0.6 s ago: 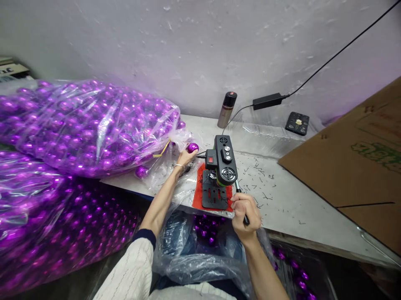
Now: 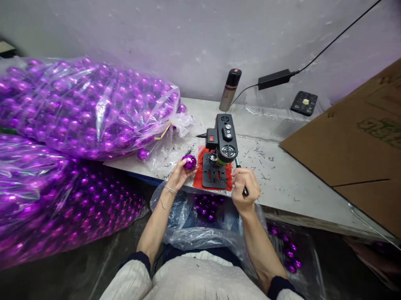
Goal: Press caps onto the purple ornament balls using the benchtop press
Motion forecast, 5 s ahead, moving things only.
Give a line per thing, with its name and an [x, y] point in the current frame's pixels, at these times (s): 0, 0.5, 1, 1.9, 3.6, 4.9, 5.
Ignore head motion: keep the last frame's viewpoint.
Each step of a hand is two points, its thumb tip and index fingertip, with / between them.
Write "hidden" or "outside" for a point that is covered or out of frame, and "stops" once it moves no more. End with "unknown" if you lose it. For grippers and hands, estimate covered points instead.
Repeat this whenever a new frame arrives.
purple ornament ball: [189, 163] [209, 170] [213, 168] [216, 169] hidden hidden hidden
left hand: [186, 159]/[189, 159] [212, 176]/[207, 164] [215, 174]/[211, 162] [219, 178]/[215, 163] [210, 195]/[209, 181] [174, 125]/[173, 122] [175, 131]/[174, 127]

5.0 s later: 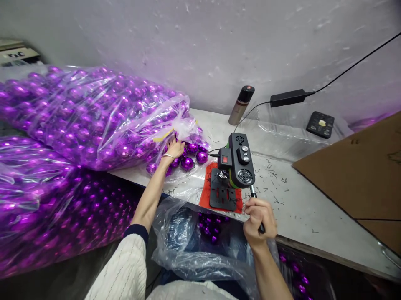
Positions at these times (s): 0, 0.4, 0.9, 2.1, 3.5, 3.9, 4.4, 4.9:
purple ornament ball: [187, 163] [199, 173] [197, 173] [223, 190] [224, 189] [224, 198] hidden hidden
purple ornament ball: [202, 156] [202, 156] [202, 156] [202, 156] [202, 156] [202, 156] [202, 157] [204, 175]
black-handled press lever: [261, 226] [260, 225] [260, 224] [269, 223] [248, 221] [269, 220] [261, 223] [268, 222]
left hand: [183, 142]/[182, 137] [200, 178]/[201, 166] [195, 168]/[197, 166] [227, 198]/[221, 181] [229, 197]/[224, 181] [228, 209]/[221, 188] [204, 152]/[200, 152] [208, 175]/[201, 166]
right hand: [253, 209]/[244, 214] [252, 208]/[243, 213] [253, 207]/[245, 214] [259, 203]/[250, 211] [245, 213]/[236, 213] [259, 202]/[249, 210] [254, 204]/[248, 215] [259, 203]/[249, 211]

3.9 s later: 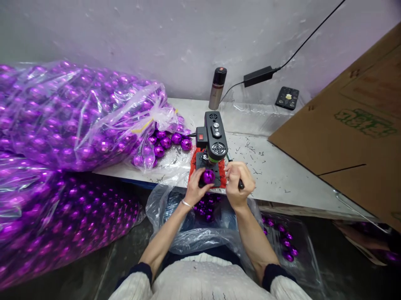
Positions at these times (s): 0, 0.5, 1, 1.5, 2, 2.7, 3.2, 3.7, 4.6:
purple ornament ball: [186, 144] [186, 145] [188, 160] [207, 168] [208, 170] [210, 171] [210, 171] [208, 187] hidden
black-handled press lever: [240, 183] [235, 187] [239, 185] [238, 186] [237, 188] [231, 192] [226, 191] [238, 188] [235, 188]
left hand: [214, 187]/[206, 169] [187, 140]/[184, 140] [192, 159]/[186, 153] [212, 174]/[204, 161] [214, 176]/[208, 162] [214, 177]/[209, 164] [214, 177]/[209, 164] [211, 196]/[207, 181] [184, 145]/[177, 137]
right hand: [232, 170]/[225, 179] [229, 174]/[224, 184] [231, 171]/[224, 179] [229, 172]/[223, 180] [229, 175]/[223, 181] [226, 184]/[220, 186] [224, 185]/[218, 186] [230, 174]/[225, 182] [228, 175]/[224, 184]

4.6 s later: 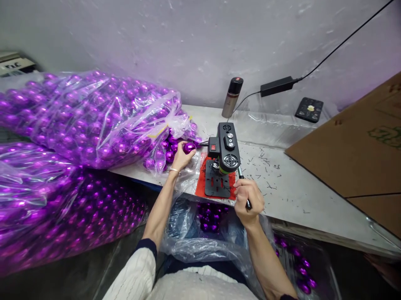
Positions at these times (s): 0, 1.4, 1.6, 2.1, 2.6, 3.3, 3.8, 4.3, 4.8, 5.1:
purple ornament ball: [189, 148] [218, 178] [219, 178] [219, 178] [219, 178] [214, 195] hidden hidden hidden hidden
purple ornament ball: [197, 142] [197, 142] [197, 142] [197, 142] [197, 142] [197, 142] [198, 153] [199, 167] [194, 173] [195, 174]
black-handled press lever: [247, 203] [251, 204] [249, 205] [244, 206] [239, 204] [250, 202] stops
left hand: [195, 151]/[189, 143] [225, 187]/[217, 172] [225, 187]/[217, 173] [225, 187]/[217, 173] [225, 187]/[217, 173] [218, 208]/[207, 178] unknown
right hand: [241, 188]/[235, 197] [241, 188]/[235, 193] [240, 190]/[234, 194] [238, 196]/[231, 196] [235, 196]/[228, 197] [243, 186]/[236, 194] stops

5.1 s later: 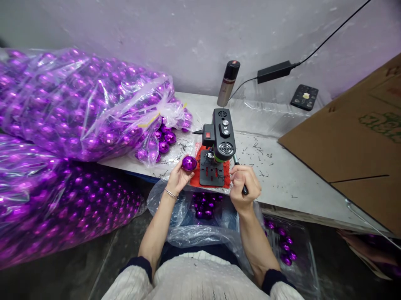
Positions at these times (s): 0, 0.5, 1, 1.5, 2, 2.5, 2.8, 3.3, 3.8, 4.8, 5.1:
purple ornament ball: [189, 164] [200, 164] [212, 167] [214, 168] [214, 167] [214, 166] [214, 166] [213, 189] hidden hidden hidden
purple ornament ball: [170, 138] [170, 138] [170, 138] [170, 138] [170, 138] [170, 138] [170, 138] [170, 138] [169, 137] [208, 164] [211, 169]
black-handled press lever: [244, 188] [245, 188] [245, 189] [243, 190] [236, 192] [235, 193] [233, 191] [243, 190] [241, 190] [246, 188] [245, 189]
left hand: [182, 157]/[189, 155] [205, 165]/[199, 156] [218, 175]/[210, 160] [220, 173]/[214, 162] [220, 174]/[215, 162] [220, 174]/[214, 162] [220, 173]/[213, 161] [217, 201]/[206, 172] [175, 136]/[166, 134] [212, 169]/[206, 158] [215, 176]/[210, 162]
right hand: [237, 173]/[230, 182] [237, 172]/[230, 180] [236, 174]/[229, 181] [235, 175]/[228, 181] [232, 182]/[225, 184] [232, 184]/[224, 185] [231, 183]/[223, 186] [236, 175]/[229, 183] [235, 176]/[228, 184] [237, 171]/[230, 180] [237, 173]/[230, 181]

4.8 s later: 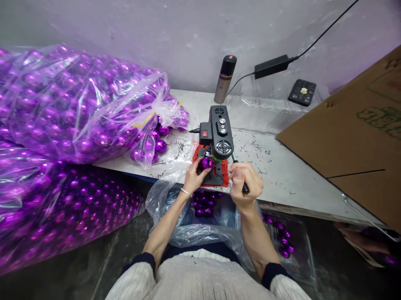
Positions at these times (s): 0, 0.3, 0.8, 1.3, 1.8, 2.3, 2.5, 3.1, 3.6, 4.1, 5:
purple ornament ball: [206, 163] [209, 168] [212, 166] [211, 165] [212, 166] [214, 193] hidden hidden hidden hidden hidden
purple ornament ball: [161, 147] [161, 147] [161, 147] [161, 147] [161, 147] [161, 147] [161, 147] [180, 152] [206, 165] [211, 166] [212, 168]
black-handled press lever: [244, 187] [244, 189] [242, 190] [235, 193] [231, 192] [241, 190] [239, 190] [243, 188] [244, 189] [243, 189] [235, 192]
left hand: [210, 168]/[204, 157] [214, 175]/[208, 161] [216, 174]/[210, 160] [216, 174]/[210, 160] [216, 174]/[211, 160] [215, 202]/[207, 177] [185, 162]/[178, 149] [179, 148]/[178, 144] [211, 169]/[203, 158] [216, 174]/[210, 159] [216, 176]/[211, 160]
right hand: [236, 171]/[229, 180] [235, 173]/[228, 181] [233, 176]/[226, 181] [230, 183]/[223, 184] [229, 183]/[222, 186] [234, 175]/[227, 183] [234, 176]/[227, 184] [236, 173]/[229, 182] [235, 173]/[228, 180] [234, 175]/[227, 181] [230, 182]/[223, 184]

